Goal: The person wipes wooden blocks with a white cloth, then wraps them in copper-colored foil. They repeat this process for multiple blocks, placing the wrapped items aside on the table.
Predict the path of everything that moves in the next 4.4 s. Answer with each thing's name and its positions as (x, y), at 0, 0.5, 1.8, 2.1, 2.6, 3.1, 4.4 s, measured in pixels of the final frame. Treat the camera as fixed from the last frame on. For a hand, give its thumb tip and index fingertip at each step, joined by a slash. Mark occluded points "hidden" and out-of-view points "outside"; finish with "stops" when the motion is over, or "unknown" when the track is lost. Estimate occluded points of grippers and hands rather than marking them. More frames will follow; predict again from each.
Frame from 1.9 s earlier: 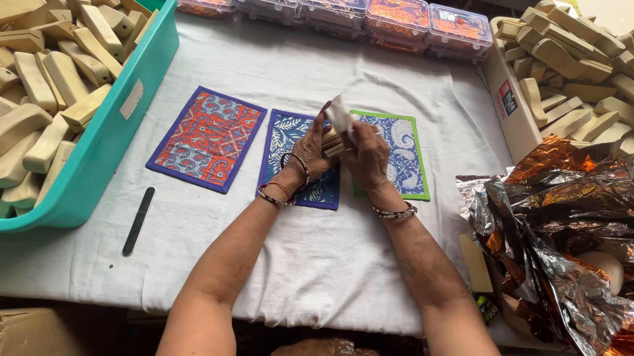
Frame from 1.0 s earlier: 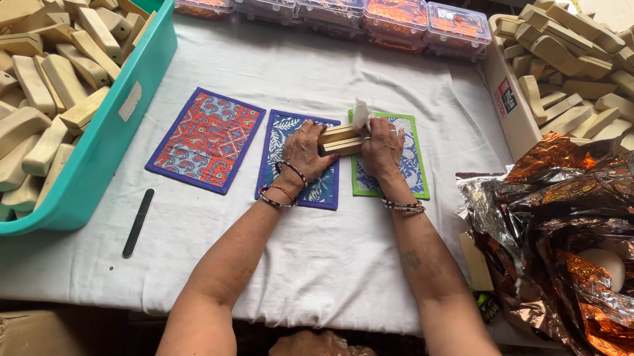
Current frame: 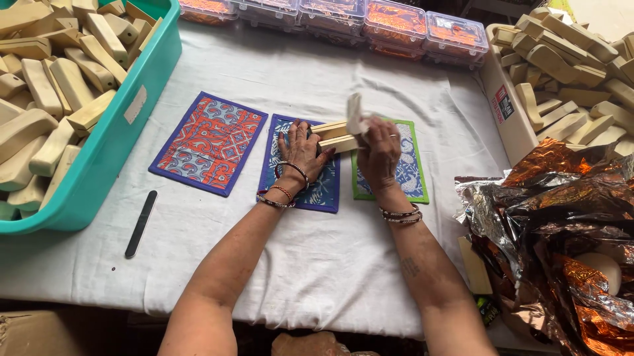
white cloth: (355, 115) (377, 120) (411, 146) (411, 148) (413, 144) (444, 133) (444, 133)
bunch of wooden blocks: (335, 136) (338, 138) (361, 115) (366, 114) (365, 126) (348, 139) (352, 139)
left hand: (335, 151)/(319, 140) (331, 154)/(321, 136) (347, 121)/(335, 113) (361, 128)/(364, 118) (369, 149)/(359, 120) (342, 152)/(340, 132) (348, 151)/(346, 127)
right hand: (361, 132)/(363, 121) (383, 137)/(385, 116) (380, 122)/(385, 116) (371, 125)/(377, 112) (371, 129)/(374, 119) (374, 132)/(382, 115) (354, 152)/(363, 133)

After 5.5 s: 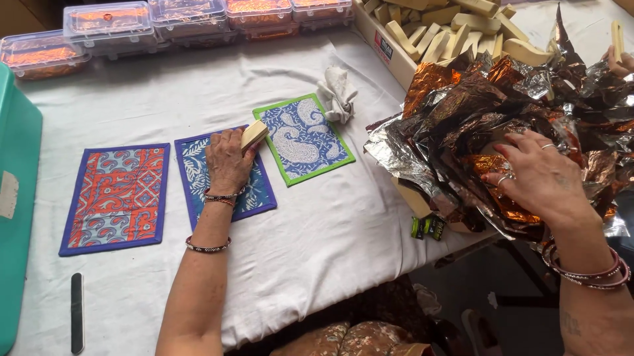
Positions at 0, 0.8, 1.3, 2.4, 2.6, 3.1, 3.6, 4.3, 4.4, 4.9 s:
bunch of wooden blocks: (252, 135) (252, 135) (246, 130) (254, 127) (248, 125) (232, 115) (217, 112) (213, 111) (226, 111) (192, 110)
copper foil sheet: (500, 183) (530, 144) (351, 171) (268, 126) (267, 122) (260, 117) (250, 107) (243, 102) (253, 104) (251, 115)
left hand: (256, 147)/(241, 131) (257, 147)/(241, 129) (248, 144)/(235, 124) (251, 149)/(239, 123) (248, 141)/(233, 119) (249, 122)/(236, 111) (235, 117)/(226, 107) (231, 116)/(216, 105) (244, 119)/(229, 104) (210, 110)/(191, 104)
right hand: (486, 179)/(499, 146) (578, 120)/(573, 119) (364, 140)/(366, 134) (293, 117)/(289, 122) (297, 113)/(295, 117) (282, 121)/(279, 120) (284, 111)/(273, 111) (271, 116)/(291, 94) (268, 120)/(289, 91) (283, 115)/(280, 114)

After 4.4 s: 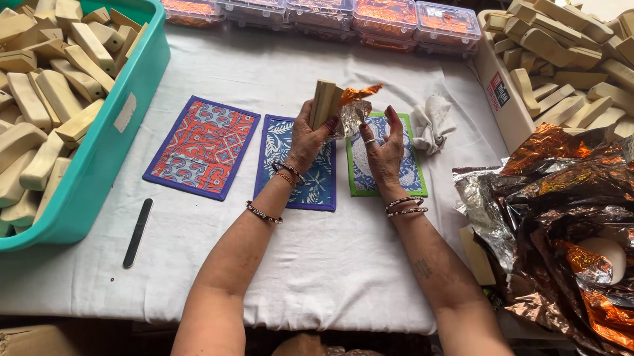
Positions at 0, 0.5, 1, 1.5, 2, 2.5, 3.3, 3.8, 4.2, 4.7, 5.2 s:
bunch of wooden blocks: (324, 106) (296, 94) (364, 122) (342, 132) (336, 124) (354, 139) (342, 147) (335, 153) (339, 154) (339, 147) (339, 145)
copper foil sheet: (354, 109) (346, 117) (322, 102) (345, 124) (332, 112) (328, 112) (327, 110) (337, 108) (328, 121) (332, 113) (330, 113)
left hand: (338, 119)/(329, 100) (311, 100)/(297, 88) (362, 134)/(361, 107) (333, 150)/(331, 123) (331, 141)/(326, 116) (343, 155)/(349, 128) (350, 156)/(342, 126) (331, 130)/(316, 114) (274, 97)/(258, 80) (338, 124)/(338, 105) (307, 93)/(297, 77)
right hand: (360, 128)/(390, 107) (372, 128)/(370, 125) (354, 143)/(353, 140) (388, 132)/(393, 130) (365, 142)/(367, 134) (362, 150)/(369, 131) (349, 149)/(350, 130) (346, 149)/(344, 137) (348, 148)/(346, 138) (348, 146)/(348, 135) (346, 149)/(347, 133)

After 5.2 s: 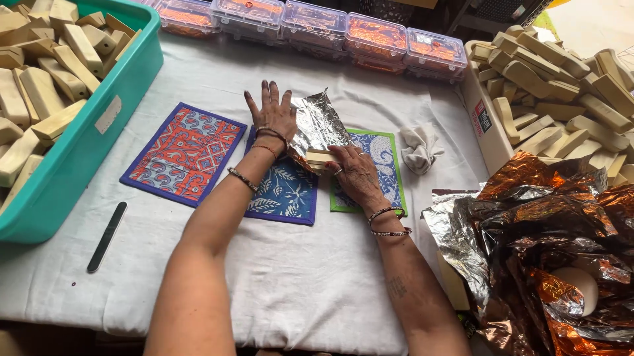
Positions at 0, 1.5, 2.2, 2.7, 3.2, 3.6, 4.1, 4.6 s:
bunch of wooden blocks: (321, 158) (320, 149) (307, 161) (310, 162) (313, 161) (313, 161) (315, 158) (323, 161)
copper foil sheet: (315, 127) (298, 127) (309, 124) (312, 127) (312, 126) (312, 126) (312, 126) (318, 127)
left hand: (294, 106)/(286, 89) (307, 177)/(299, 155) (303, 159)/(304, 143) (303, 178)/(290, 136) (320, 182)/(307, 140) (313, 174)/(307, 146) (306, 172)/(308, 164) (307, 156)/(304, 152)
right hand: (328, 163)/(329, 147) (326, 161)/(330, 141) (313, 175)/(309, 152) (321, 171)/(320, 150) (321, 170)/(318, 149) (321, 172)/(317, 147) (320, 168)/(318, 146) (310, 182)/(321, 150)

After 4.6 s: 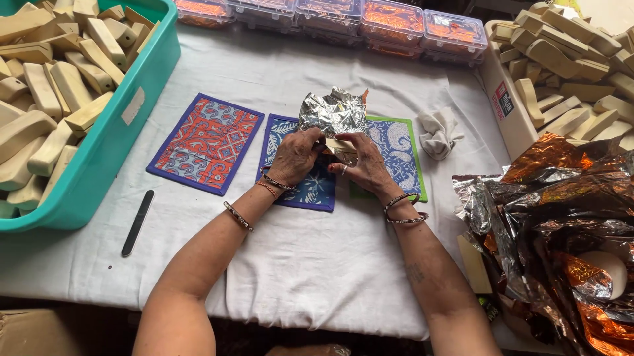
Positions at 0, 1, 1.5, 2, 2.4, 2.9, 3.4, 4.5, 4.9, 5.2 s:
bunch of wooden blocks: (340, 149) (339, 141) (342, 140) (337, 141) (335, 141) stops
copper foil sheet: (334, 115) (337, 116) (338, 118) (337, 117) (339, 124) (339, 131) (335, 138) (330, 138) (330, 144) (332, 144)
left hand: (324, 145)/(320, 140) (334, 145)/(335, 139) (331, 156)/(334, 127) (328, 153)/(333, 126) (330, 148)/(329, 130) (332, 142)/(325, 132) (332, 136)/(323, 133) (323, 154)/(324, 130) (324, 159)/(324, 133) (327, 151)/(325, 136)
right hand: (328, 170)/(338, 138) (346, 140)/(343, 135) (365, 135)/(367, 134) (340, 155)/(343, 132) (347, 150)/(342, 135) (346, 143)/(344, 136) (345, 142)/(349, 142) (342, 154)/(340, 132) (344, 146)/(340, 138) (348, 138)/(352, 137)

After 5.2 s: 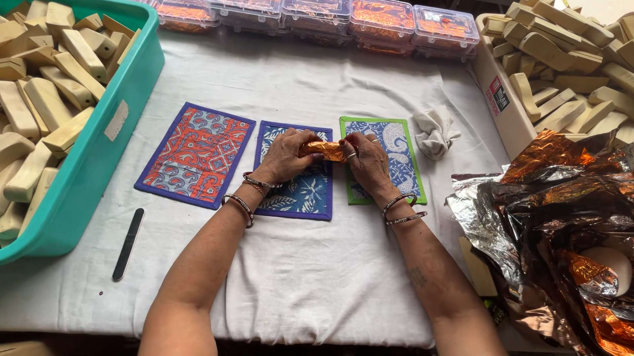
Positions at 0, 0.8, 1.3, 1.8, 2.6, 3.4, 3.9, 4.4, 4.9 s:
bunch of wooden blocks: (326, 150) (328, 142) (329, 143) (329, 144) (328, 147) (329, 151) (329, 151) (329, 149) (336, 120)
copper foil sheet: (326, 150) (328, 141) (329, 143) (329, 143) (328, 146) (329, 151) (329, 151) (329, 149) (334, 118)
left hand: (321, 158)/(319, 142) (316, 149)/(316, 133) (315, 151)/(312, 134) (313, 155)/(313, 136) (315, 150)/(312, 138) (322, 156)/(323, 143) (323, 157)/(323, 144) (321, 155)/(322, 142) (321, 140)/(276, 100)
right hand: (342, 144)/(346, 142) (333, 165)/(339, 134) (346, 149)/(347, 135) (341, 152)/(347, 131) (337, 162)/(344, 140) (343, 165)/(336, 146) (347, 163)/(335, 144) (336, 165)/(334, 137) (351, 145)/(357, 125)

